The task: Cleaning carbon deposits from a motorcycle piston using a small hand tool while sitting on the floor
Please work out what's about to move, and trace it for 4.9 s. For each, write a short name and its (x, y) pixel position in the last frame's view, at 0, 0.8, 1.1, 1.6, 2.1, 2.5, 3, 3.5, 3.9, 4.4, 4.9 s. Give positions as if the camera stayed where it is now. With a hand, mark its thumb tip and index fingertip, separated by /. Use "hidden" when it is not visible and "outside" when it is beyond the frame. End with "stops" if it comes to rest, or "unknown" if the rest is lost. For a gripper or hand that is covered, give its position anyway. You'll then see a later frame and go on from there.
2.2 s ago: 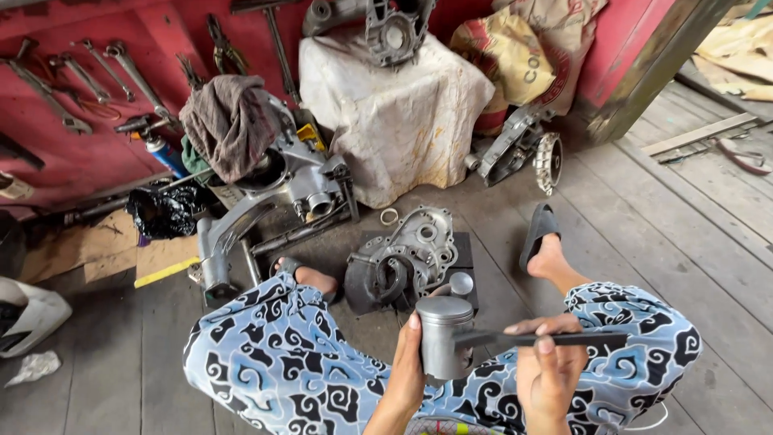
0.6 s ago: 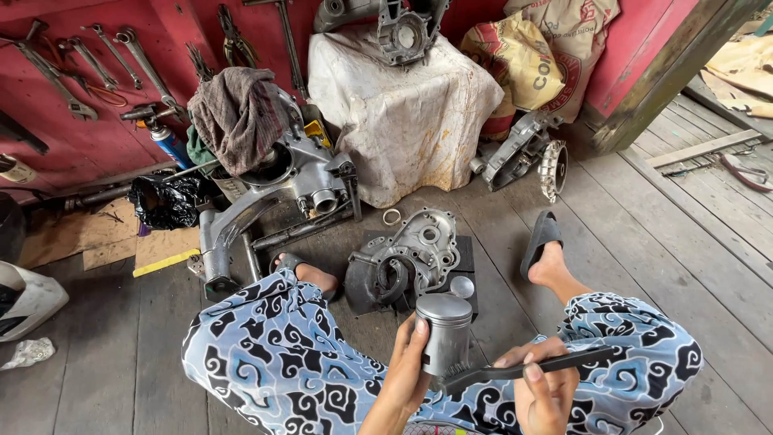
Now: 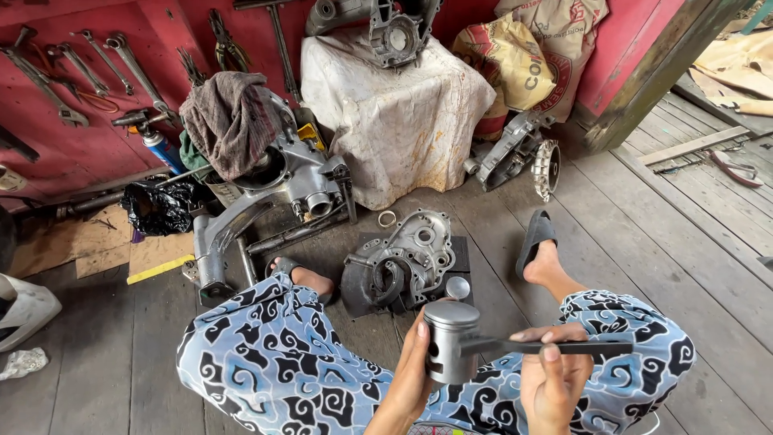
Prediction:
black-handled wire brush: (543, 348) (535, 368) (549, 355) (536, 370) (550, 360) (545, 360) (553, 360) (548, 363) (541, 369) (550, 361) (563, 351)
left hand: (423, 322)/(451, 303) (424, 324)/(434, 295) (435, 329)/(450, 299) (421, 323)/(434, 292) (412, 327)/(430, 293) (418, 331)/(431, 292) (424, 339)/(436, 296) (429, 336)/(442, 296) (434, 334)/(441, 293) (437, 338)/(448, 297) (437, 342)/(449, 299)
right hand: (547, 350)/(549, 342) (534, 369)/(536, 361) (548, 353)/(550, 348) (534, 373)/(536, 363) (554, 361)/(556, 355) (550, 360)/(550, 353) (557, 360)/(558, 352) (552, 363)/(554, 355) (543, 371)/(545, 361) (553, 360)/(547, 346) (570, 349)/(565, 344)

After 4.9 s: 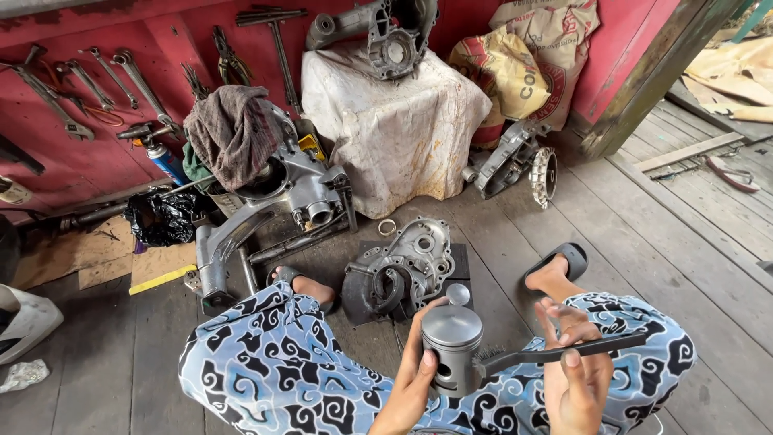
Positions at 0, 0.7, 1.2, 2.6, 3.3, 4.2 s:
black-handled wire brush: (558, 354) (545, 354) (560, 346) (531, 364) (541, 360) (532, 367)
left hand: (434, 346)/(445, 305) (433, 346)/(450, 306) (432, 346)/(433, 293) (421, 339)/(431, 287) (425, 337)/(433, 287) (426, 332)/(429, 285)
right hand: (565, 352)/(560, 347) (554, 350)/(537, 346) (572, 345)/(562, 337) (539, 361)/(531, 354) (547, 353)/(545, 350) (533, 358)/(534, 359)

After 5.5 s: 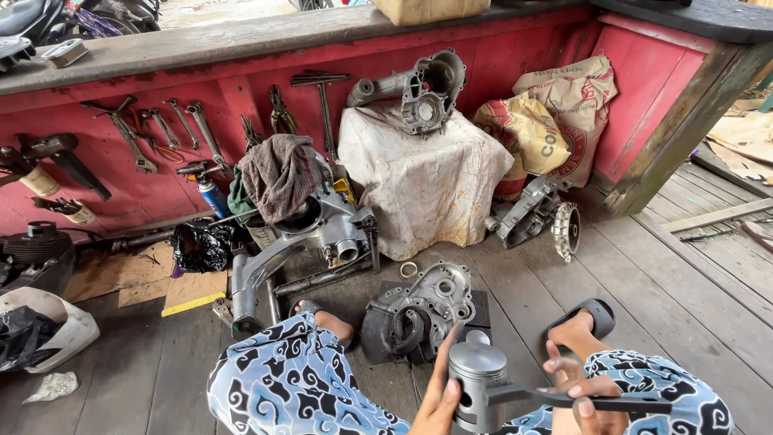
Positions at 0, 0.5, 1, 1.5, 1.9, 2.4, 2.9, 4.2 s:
black-handled wire brush: (576, 401) (575, 414) (573, 412) (579, 413) (572, 419) (585, 412) (572, 423) (588, 431)
right hand: (585, 401)/(576, 395) (582, 415)/(577, 410) (577, 412)/(574, 408) (581, 414)/(577, 409) (574, 419)/(570, 413) (587, 411)/(581, 405) (574, 421)/(571, 416) (588, 429)/(586, 422)

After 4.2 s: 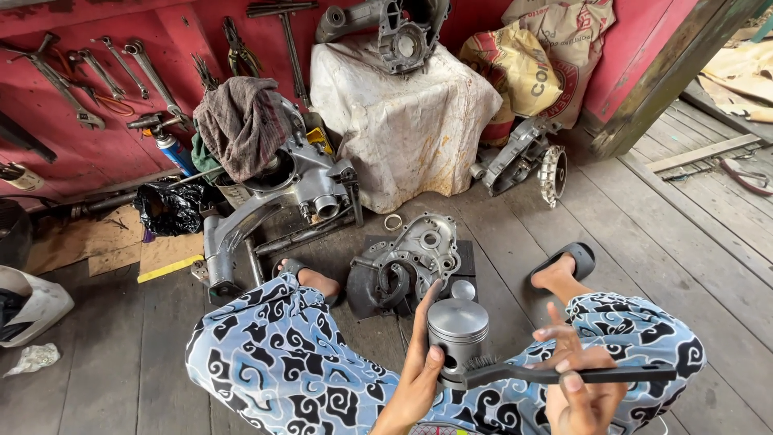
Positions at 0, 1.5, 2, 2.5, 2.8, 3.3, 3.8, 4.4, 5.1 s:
large silver piston: (459, 343) (458, 353) (464, 356) (465, 356) (466, 357) (466, 356) (461, 354) (453, 356) (451, 364)
black-handled wire brush: (568, 376) (553, 352) (557, 319) (516, 333) (527, 310) (509, 339) (511, 341) (533, 306) (529, 330)
left hand: (442, 341)/(438, 288) (442, 337)/(457, 299) (454, 344)/(461, 301) (457, 341)/(459, 300) (449, 336)/(458, 301) (450, 337)/(454, 301) (442, 334)/(450, 297) (420, 320)/(457, 302) (417, 322)/(464, 310)
right hand: (568, 374)/(566, 368) (548, 355)/(542, 350) (545, 332)/(549, 326) (508, 346)/(511, 341) (511, 330)/(516, 323) (493, 357)/(509, 353) (494, 358)/(505, 359) (527, 324)/(527, 317) (523, 345)/(528, 335)

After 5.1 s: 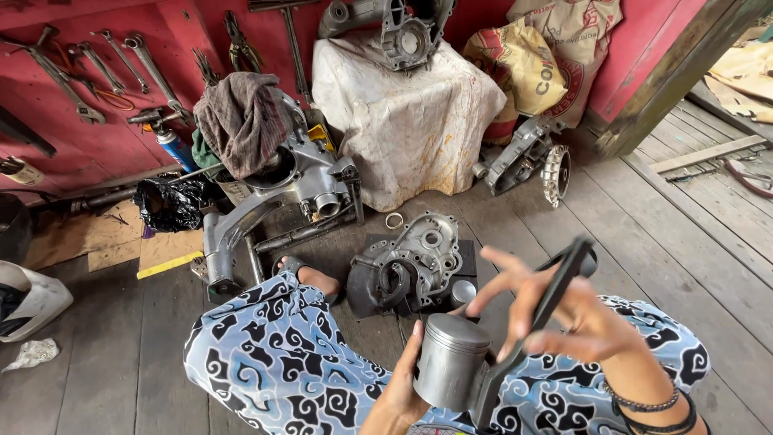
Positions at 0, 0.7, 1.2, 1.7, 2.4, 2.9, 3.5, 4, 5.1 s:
large silver piston: (451, 362) (451, 362) (453, 361) (444, 358) (452, 358) (460, 352) (447, 360) (462, 358) (472, 355)
black-handled wire brush: (531, 330) (542, 314) (543, 309) (537, 301) (545, 302) (551, 310) (544, 350) (579, 348) (571, 367)
left hand: (417, 320)/(464, 309) (423, 320)/(469, 305) (426, 321)/(469, 306) (414, 320)/(458, 304) (423, 325)/(460, 298) (437, 332)/(451, 294) (416, 364)/(455, 315) (427, 367)/(449, 330) (454, 372)/(467, 309)
right hand: (525, 346)/(530, 336) (530, 331)/(535, 319) (529, 337)/(536, 321) (528, 319)/(530, 311) (535, 315)/(534, 303) (529, 324)/(536, 314) (556, 351)/(551, 339) (591, 349)/(589, 338) (585, 366)/(584, 356)

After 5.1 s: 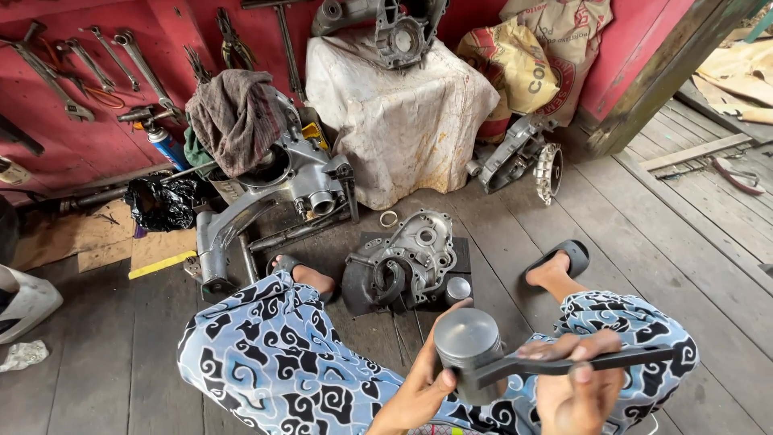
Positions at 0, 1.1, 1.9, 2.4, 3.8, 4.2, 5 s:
large silver piston: (471, 354) (466, 352) (471, 346) (465, 342) (464, 375) (457, 375) (449, 371)
black-handled wire brush: (570, 365) (585, 360) (574, 396) (588, 395) (555, 381) (555, 382) (576, 369)
left hand: (454, 371)/(465, 308) (449, 360)/(459, 304) (488, 381)/(452, 301) (478, 376)/(446, 299) (444, 391)/(476, 321) (428, 384)/(466, 308) (428, 383)/(458, 296)
right hand: (583, 364)/(583, 354) (594, 360)/(597, 351) (568, 393)/(580, 381) (579, 388)/(592, 376) (561, 383)/(562, 368) (572, 376)/(569, 366) (587, 371)/(587, 359)

